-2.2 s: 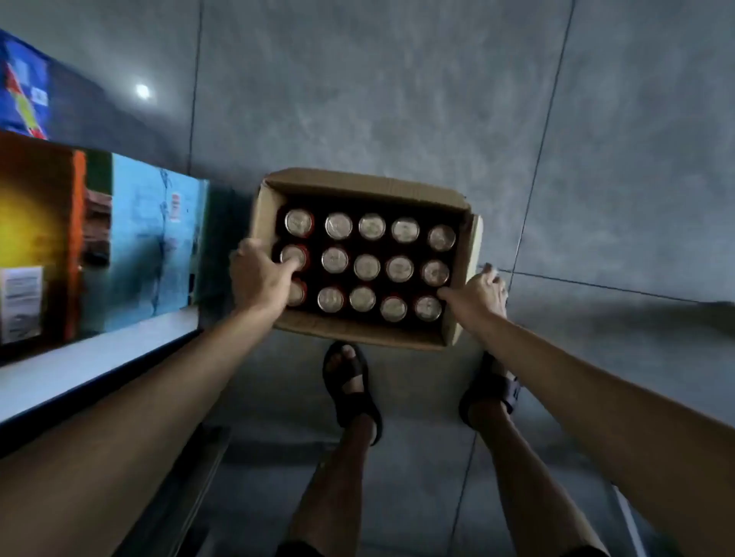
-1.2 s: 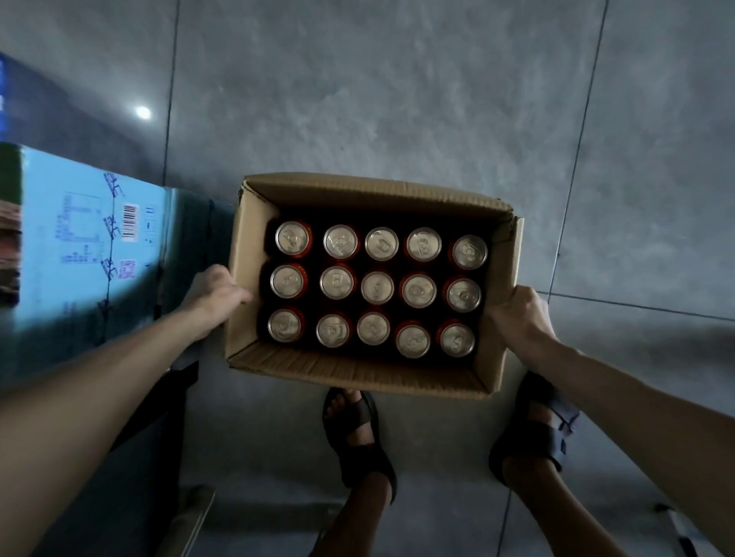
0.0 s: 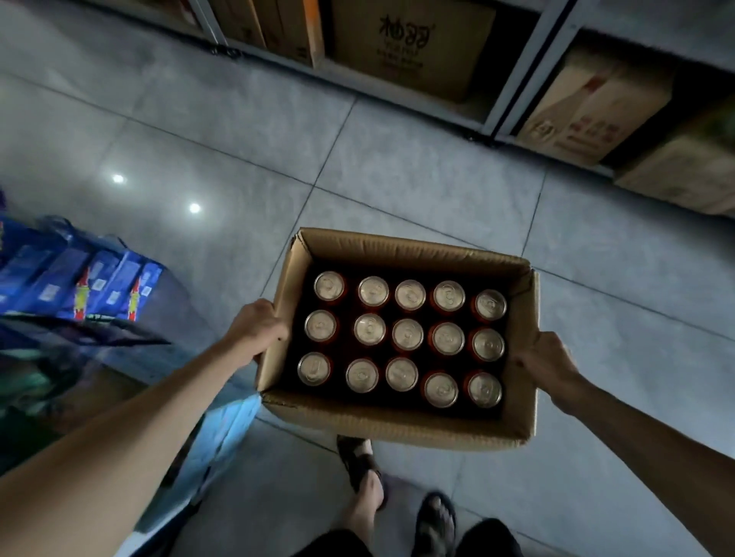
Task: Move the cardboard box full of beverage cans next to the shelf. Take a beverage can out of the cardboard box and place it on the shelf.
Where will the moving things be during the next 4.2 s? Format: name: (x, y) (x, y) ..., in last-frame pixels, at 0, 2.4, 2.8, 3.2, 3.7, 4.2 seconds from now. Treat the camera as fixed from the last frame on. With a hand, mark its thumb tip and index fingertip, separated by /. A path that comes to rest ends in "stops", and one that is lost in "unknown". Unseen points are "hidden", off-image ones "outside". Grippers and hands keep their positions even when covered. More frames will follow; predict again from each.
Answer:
open cardboard box of cans: (401, 339) (314, 108) (309, 96) (302, 88) stops
right hand: (515, 356)/(514, 358) (355, 114)/(361, 117) (353, 111)/(362, 117) (295, 80)/(300, 82) (265, 80)/(270, 85) (264, 102)/(275, 104)

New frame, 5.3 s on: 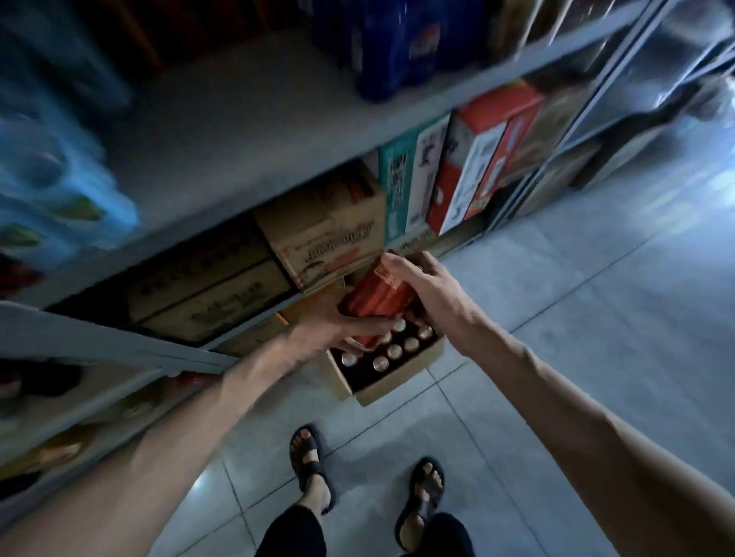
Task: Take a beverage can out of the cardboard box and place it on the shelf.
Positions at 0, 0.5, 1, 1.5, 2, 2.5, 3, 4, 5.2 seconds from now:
red beverage can: (378, 297) (231, 253) (214, 120) (223, 91) (163, 45) (147, 42) (129, 33) (135, 36) (135, 36)
left hand: (394, 336)/(388, 298) (239, 286)/(243, 229) (225, 146)/(234, 113) (249, 164)/(214, 142) (234, 206)/(194, 152) (245, 195)/(192, 143) (245, 196)/(193, 143) (252, 194)/(197, 160) (352, 355)/(335, 358)
right hand: (383, 255)/(386, 264) (164, 201)/(261, 198) (202, 88)/(232, 84) (202, 96)/(227, 70) (142, 71)/(166, 34) (130, 67)/(159, 29) (117, 54)/(147, 17) (189, 71)/(191, 51) (373, 372)/(382, 356)

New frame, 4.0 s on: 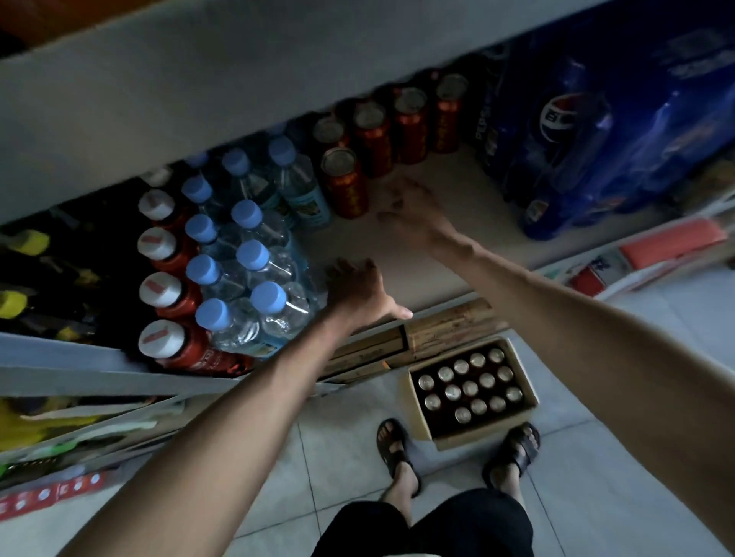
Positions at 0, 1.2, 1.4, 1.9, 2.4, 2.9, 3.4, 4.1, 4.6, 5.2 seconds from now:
red beverage can: (463, 415) (463, 415) (461, 413) (457, 409) (542, 398) (618, 333) (493, 260) (398, 177) (384, 165) (379, 163)
left hand: (413, 316)/(364, 266) (437, 402)/(418, 399) (442, 399)/(420, 393) (438, 405)/(427, 394) (533, 423)/(534, 395) (622, 387)/(591, 312) (512, 293)/(486, 259) (420, 314)/(372, 254) (401, 321)/(370, 265) (403, 317)/(370, 254)
right hand: (385, 220)/(386, 197) (455, 422)/(465, 408) (457, 413)/(464, 405) (455, 416)/(467, 409) (559, 404)/(553, 403) (625, 332)/(605, 324) (483, 255)/(487, 241) (386, 205)/(396, 158) (366, 191)/(380, 147) (375, 191)/(391, 152)

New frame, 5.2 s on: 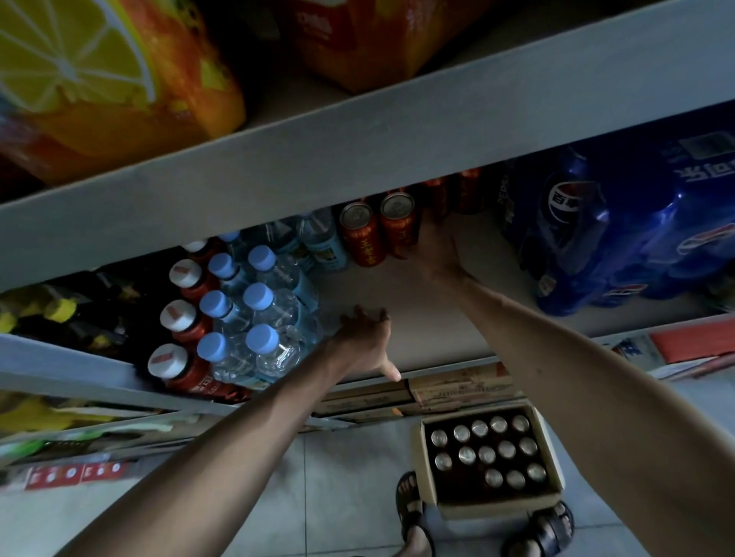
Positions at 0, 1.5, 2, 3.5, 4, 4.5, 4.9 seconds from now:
red beverage can: (494, 478) (494, 478) (491, 477) (669, 505) (491, 358) (461, 240) (442, 225)
left hand: (401, 376)/(380, 307) (467, 481)/(469, 463) (454, 477)/(436, 470) outside/(652, 465) (503, 406)/(483, 343) (424, 367)/(390, 300) (417, 370)/(390, 315)
right hand: (393, 247)/(414, 212) (520, 509)/(517, 498) (485, 485)/(495, 471) (733, 493)/(678, 427) (471, 355)/(490, 321) (446, 259)/(461, 214) (433, 248)/(440, 205)

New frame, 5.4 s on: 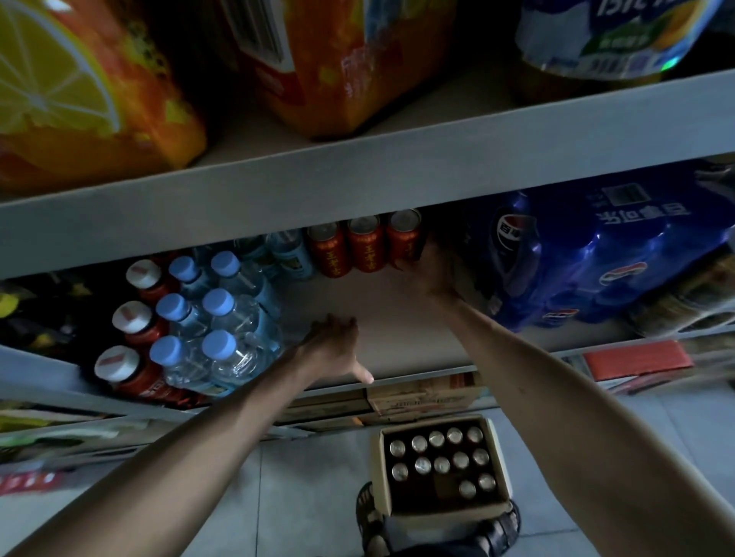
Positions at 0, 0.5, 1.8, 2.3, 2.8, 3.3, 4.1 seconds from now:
red beverage can: (400, 472) (400, 472) (400, 472) (394, 470) (411, 473) (517, 468) (523, 407)
left hand: (373, 380)/(351, 326) (374, 380)/(351, 332) (418, 483)/(411, 481) (393, 472)/(395, 471) (394, 473)/(385, 460) (511, 508)/(501, 468) (501, 497)/(515, 405)
right hand: (394, 263)/(416, 231) (393, 262)/(414, 230) (460, 511)/(455, 500) (397, 478)/(394, 472) (412, 478)/(413, 459) (546, 490)/(541, 451) (542, 395)/(546, 374)

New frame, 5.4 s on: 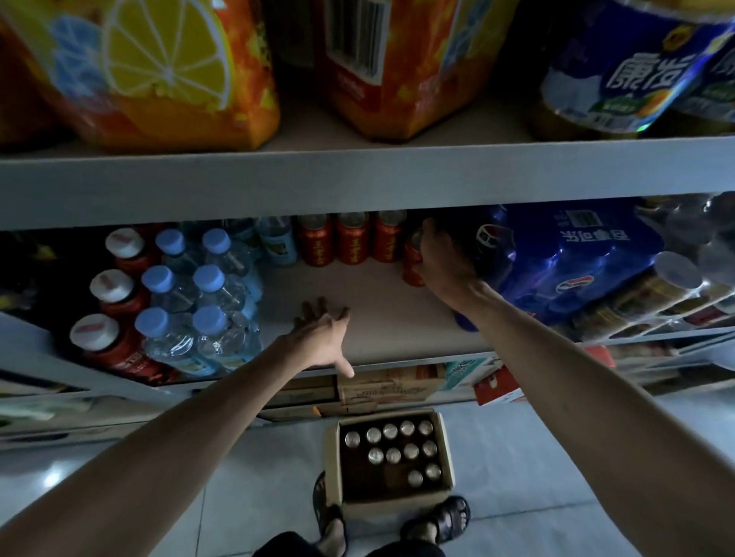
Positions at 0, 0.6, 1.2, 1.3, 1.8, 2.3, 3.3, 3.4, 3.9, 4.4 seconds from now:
red beverage can: (415, 260) (413, 250) (415, 240) (414, 240) (423, 235) (423, 235) hidden hidden hidden hidden
red beverage can: (376, 456) (376, 456) (376, 456) (376, 456) (376, 456) (376, 456) (372, 455) (373, 455) (390, 468) (459, 477)
left hand: (350, 379)/(344, 309) (350, 376)/(342, 309) (349, 376)/(343, 308) (349, 376)/(343, 307) (351, 377)/(344, 315) (414, 463)/(418, 442) (349, 471)/(337, 466) (350, 472)/(340, 470) (377, 488)/(378, 444) (449, 507)/(461, 470)
right hand: (419, 256)/(425, 233) (430, 253)/(427, 250) (437, 238)/(433, 206) (436, 238)/(437, 208) (432, 304)/(425, 271) (462, 450)/(455, 441) (366, 465)/(381, 447) (374, 459)/(380, 448) (400, 461)/(401, 468) (470, 476)/(464, 452)

